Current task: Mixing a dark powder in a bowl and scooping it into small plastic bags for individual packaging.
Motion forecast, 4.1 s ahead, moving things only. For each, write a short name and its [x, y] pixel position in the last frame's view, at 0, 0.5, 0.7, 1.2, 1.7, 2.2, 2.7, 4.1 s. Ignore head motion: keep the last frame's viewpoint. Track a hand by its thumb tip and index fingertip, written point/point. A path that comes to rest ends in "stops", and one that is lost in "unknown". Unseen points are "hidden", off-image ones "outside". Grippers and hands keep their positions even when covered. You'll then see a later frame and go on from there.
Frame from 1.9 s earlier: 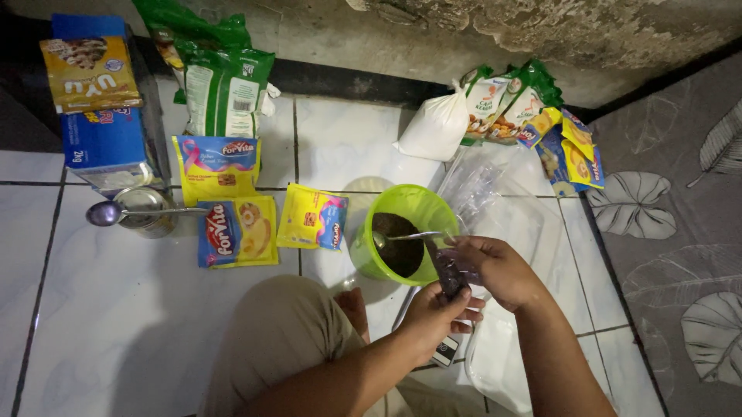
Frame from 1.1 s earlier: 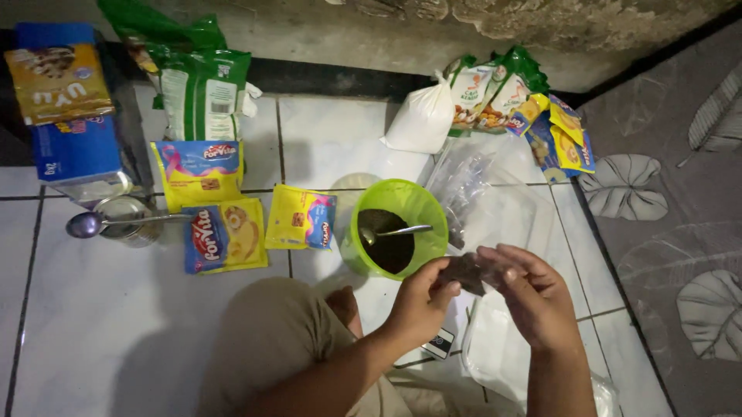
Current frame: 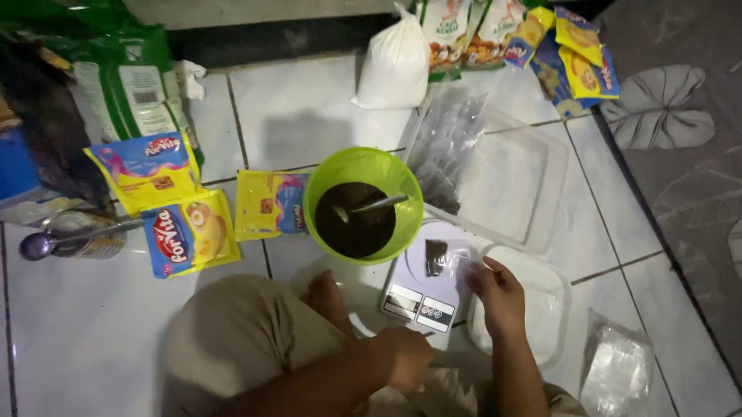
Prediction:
small clear plastic bag of dark powder: [444, 258] [444, 257] [444, 256] [444, 256] [476, 273] [437, 246] [409, 230] [410, 232]
left hand: [423, 392]/[408, 372] [413, 393]/[397, 375] [413, 392]/[398, 374] [413, 388]/[395, 371] [463, 298]/[446, 253] [449, 276]/[442, 257] [422, 247]/[435, 251] [422, 246]/[435, 252]
right hand: [479, 265]/[481, 259] [476, 266]/[482, 260] [473, 263]/[475, 261] [471, 266]/[471, 264] [505, 279]/[506, 280] [441, 230]/[431, 200] [411, 205]/[393, 210] [413, 210]/[396, 212]

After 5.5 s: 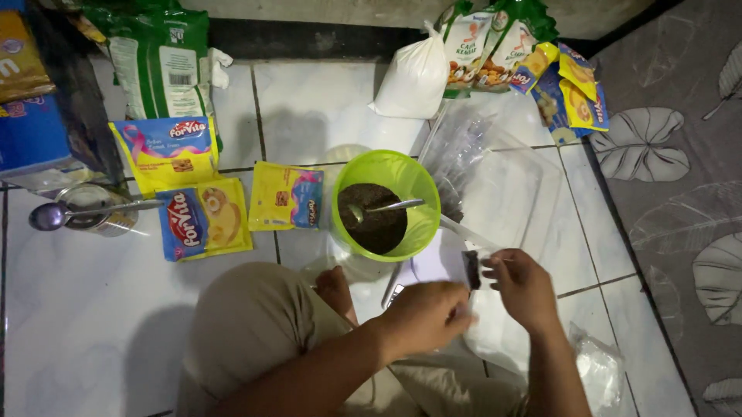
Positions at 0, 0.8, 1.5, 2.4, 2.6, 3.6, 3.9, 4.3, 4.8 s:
small clear plastic bag of dark powder: [477, 269] [450, 259] [450, 259] [491, 269] [488, 277] [417, 227] [418, 226] [446, 243] [480, 259]
left hand: [469, 319]/[457, 312] [414, 391]/[409, 367] [413, 388]/[400, 371] [468, 301]/[461, 282] [478, 295]/[464, 247] [445, 246]/[445, 245] [446, 249]/[443, 241] [460, 257]/[452, 233] [461, 254]/[453, 222]
right hand: [494, 259]/[490, 262] [491, 271]/[491, 269] [487, 271]/[486, 268] [511, 271]/[510, 265] [518, 267]/[519, 256] [437, 200]/[419, 200] [454, 208]/[437, 208] [498, 256]/[490, 213] [519, 250]/[513, 243]

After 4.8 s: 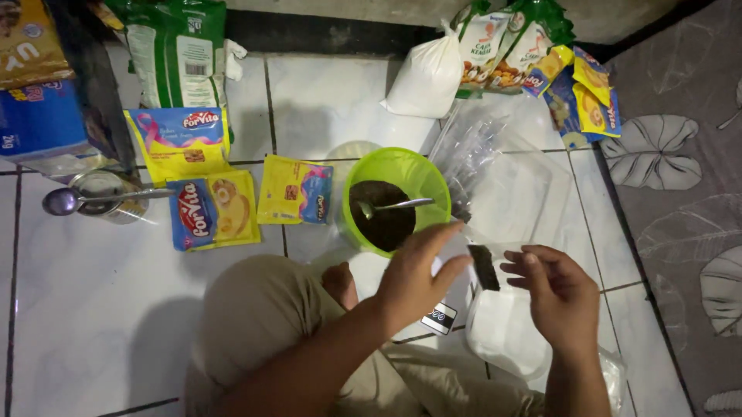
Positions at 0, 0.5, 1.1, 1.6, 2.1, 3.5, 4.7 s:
small clear plastic bag of dark powder: [489, 265] [454, 260] [459, 257] [459, 257] [459, 257] [462, 256] [508, 182]
left hand: [468, 259]/[462, 226] [426, 211]/[428, 204] [431, 211]/[432, 207] [430, 207]/[432, 204] [432, 209]/[433, 205] [432, 207]/[434, 204] [419, 207]/[422, 207]
right hand: [525, 257]/[520, 249] [485, 257]/[481, 254] [501, 276]/[499, 277] [499, 278]/[497, 279] [496, 278]/[494, 278] [477, 273]/[485, 273] [484, 220]/[471, 211]

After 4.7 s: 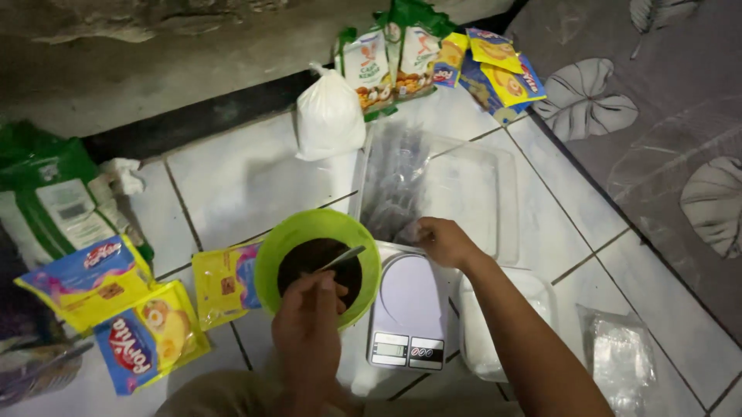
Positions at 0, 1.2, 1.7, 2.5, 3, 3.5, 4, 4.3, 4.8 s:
small clear plastic bag of dark powder: [403, 222] [385, 207] [385, 194] hidden hidden hidden hidden hidden hidden
small clear plastic bag: hidden hidden hidden hidden hidden [492, 324] [492, 329] [503, 350] [440, 412]
left hand: [325, 281]/[332, 276] [330, 281]/[335, 277] [329, 281]/[336, 275] [330, 282]/[336, 275] [379, 324]/[386, 320] outside [413, 404]/[408, 396] [415, 383]/[411, 371] outside/[428, 372]
right hand: [430, 241]/[414, 237] [377, 228]/[374, 238] [382, 226]/[375, 211] [392, 242]/[389, 231] [539, 339]/[543, 327] [493, 345]/[511, 330] [517, 344]/[518, 346] [536, 353]/[530, 345] [458, 400]/[447, 370]

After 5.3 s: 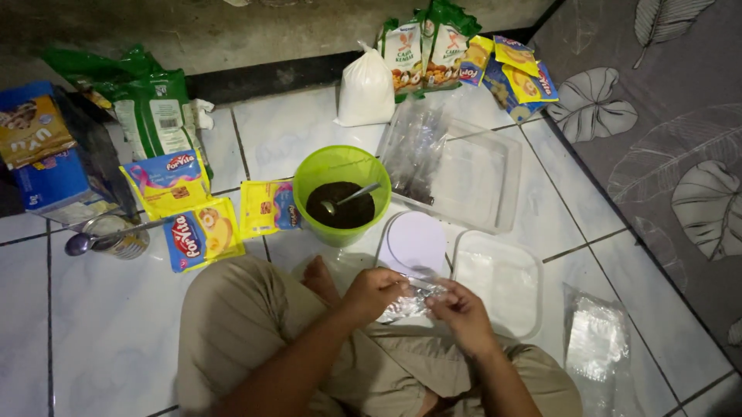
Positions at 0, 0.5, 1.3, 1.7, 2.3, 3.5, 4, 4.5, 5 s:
small clear plastic bag: [412, 301] [411, 304] [412, 321] [419, 296] [414, 291] [419, 293] [348, 187] [282, 155] [281, 140]
left hand: [407, 287]/[406, 283] [413, 303]/[409, 294] [418, 306]/[412, 290] [411, 291]/[407, 288] [410, 286]/[405, 270] [412, 286]/[413, 283] [328, 181]/[332, 179] [271, 141]/[263, 133] [275, 138]/[268, 131]
right hand: [429, 302]/[433, 280] [427, 304]/[430, 291] [429, 304]/[422, 305] [434, 297]/[425, 299] [438, 296]/[434, 297] [445, 302]/[436, 291] [475, 276]/[468, 263] [347, 199]/[346, 198] [360, 194]/[362, 200]

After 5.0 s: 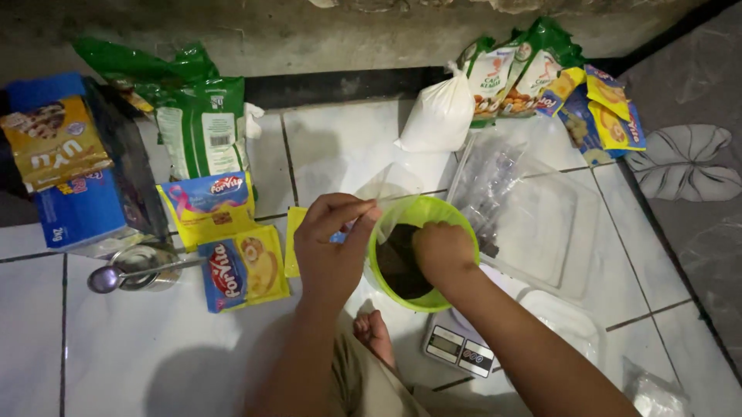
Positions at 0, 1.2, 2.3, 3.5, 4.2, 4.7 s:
small clear plastic bag: [387, 215] [407, 245] [421, 248] [408, 246] [411, 249] [415, 248]
metal spoon: hidden [436, 249] [452, 237] hidden [437, 252] [482, 245]
left hand: [379, 210]/[373, 203] [386, 240]/[389, 238] [414, 246]/[414, 245] [390, 246]/[392, 243] [396, 248]/[397, 243] [393, 242]/[401, 241]
right hand: [431, 246]/[431, 252] [441, 261]/[439, 258] [456, 236]/[470, 243] [417, 249]/[420, 258] [432, 262]/[440, 262] [484, 252]/[488, 248]

